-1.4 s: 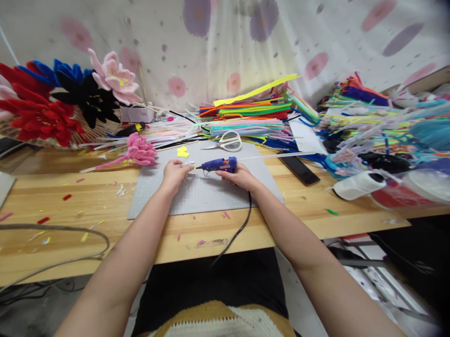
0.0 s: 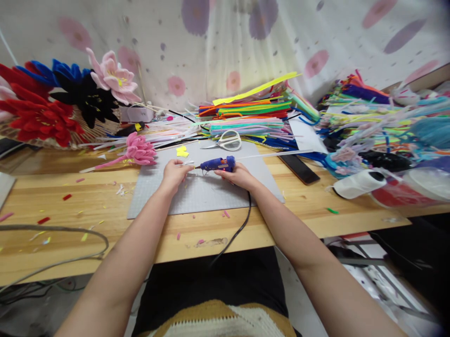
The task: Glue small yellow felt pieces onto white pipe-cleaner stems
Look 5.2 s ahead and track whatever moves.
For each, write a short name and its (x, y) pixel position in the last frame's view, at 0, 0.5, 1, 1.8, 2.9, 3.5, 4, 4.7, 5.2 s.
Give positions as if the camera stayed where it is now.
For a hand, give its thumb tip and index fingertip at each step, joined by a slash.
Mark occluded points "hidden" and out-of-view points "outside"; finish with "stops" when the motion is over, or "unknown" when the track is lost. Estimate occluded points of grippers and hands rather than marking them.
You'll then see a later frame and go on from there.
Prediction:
blue hot glue gun: (219, 164) (220, 163) (220, 163) (241, 150) (243, 153) stops
short white pipe-cleaner stem: (198, 175) (198, 175) (198, 175) (198, 175) (197, 176) (198, 174) (199, 173) (204, 168) (206, 166)
left hand: (194, 166)/(183, 162) (196, 167)/(185, 163) (195, 167)/(184, 163) (192, 163)/(178, 160) (199, 168)/(185, 165) (201, 170)/(189, 167) (191, 162)/(180, 161) (205, 169)/(193, 161) (201, 169)/(190, 162)
right hand: (215, 172)/(219, 176) (216, 170)/(221, 176) (215, 171)/(220, 176) (235, 156)/(239, 165) (196, 177)/(197, 175) (196, 173)/(201, 175) (200, 167)/(197, 170) (201, 163)/(200, 164) (208, 160)/(205, 160)

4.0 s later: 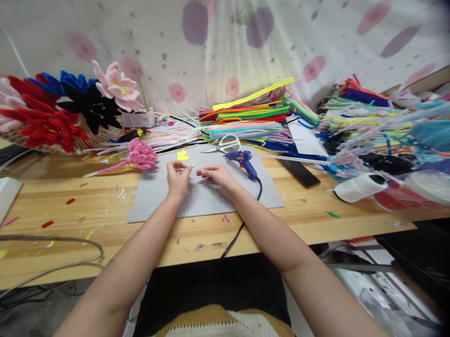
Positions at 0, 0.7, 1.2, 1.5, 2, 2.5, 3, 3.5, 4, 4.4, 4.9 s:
short white pipe-cleaner stem: (199, 177) (204, 172) (206, 170) (206, 169) (208, 167) (206, 178) stops
left hand: (191, 166)/(181, 165) (205, 173)/(193, 165) (201, 173)/(190, 166) (198, 172)/(189, 164) (200, 166)/(208, 153) (195, 163)/(192, 152) (171, 163)/(171, 157) (180, 160)/(181, 150) (178, 159)/(180, 150) (178, 159)/(178, 151) (186, 165)/(184, 156)
right hand: (200, 171)/(197, 174) (201, 167)/(200, 168) (208, 164)/(205, 165) (211, 162)/(209, 162) (219, 176)/(217, 174) (216, 170)/(215, 170) (218, 166)/(215, 170) (198, 161)/(198, 157) (192, 157)/(193, 154) (187, 160)/(183, 151) (205, 175)/(205, 167)

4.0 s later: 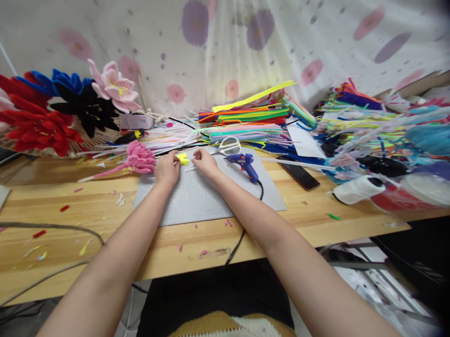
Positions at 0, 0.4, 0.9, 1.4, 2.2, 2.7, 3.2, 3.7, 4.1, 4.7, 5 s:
blue hot glue gun: (244, 160) (244, 160) (244, 160) (244, 160) (244, 160) (244, 160) (242, 160) (225, 170) stops
small yellow felt piece: (179, 158) (181, 158) (184, 161) (181, 159) (199, 175) stops
left hand: (178, 162)/(180, 153) (178, 162)/(178, 154) (187, 168)/(184, 159) (183, 165)/(179, 156) (202, 178)/(195, 170) (200, 178)/(191, 170) (197, 178)/(189, 168) stops
right hand: (193, 160)/(193, 156) (187, 162)/(184, 154) (206, 178)/(206, 170) (212, 183)/(211, 172) (201, 174)/(204, 165) (215, 176)/(216, 170) (235, 169)/(239, 166) (221, 179)/(221, 178) (219, 180)/(218, 176) stops

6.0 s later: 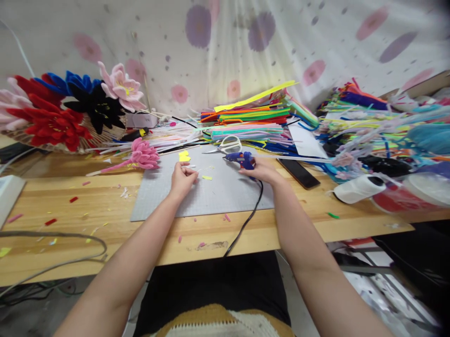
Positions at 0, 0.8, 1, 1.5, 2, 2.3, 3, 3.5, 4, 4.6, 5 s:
right hand: (240, 172)/(246, 168) (207, 180)/(208, 178) (209, 180)/(210, 177) (207, 172)/(212, 166) (205, 173)/(211, 166) (205, 174)/(210, 166) (204, 175)/(209, 166) (205, 175)/(209, 165) (205, 179)/(205, 164) stops

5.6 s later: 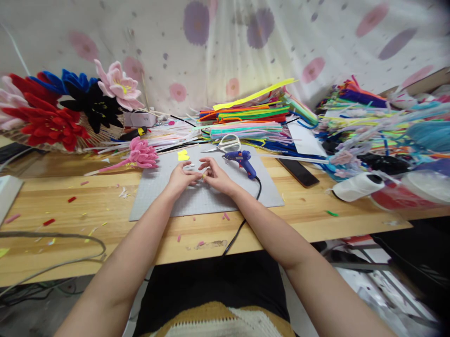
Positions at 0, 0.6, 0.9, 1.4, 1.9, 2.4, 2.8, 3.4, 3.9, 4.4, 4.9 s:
left hand: (204, 175)/(193, 163) (200, 170)/(188, 163) (199, 165)/(190, 162) (203, 172)/(190, 163) (203, 172)/(190, 166) (203, 171)/(192, 167) (202, 169)/(192, 166) stops
right hand: (204, 179)/(200, 163) (201, 174)/(204, 162) (203, 171)/(206, 162) (202, 172)/(206, 164) (202, 171)/(206, 163) (201, 170)/(206, 161) (201, 173)/(206, 162) (205, 169)/(211, 160) (201, 172)/(207, 162) stops

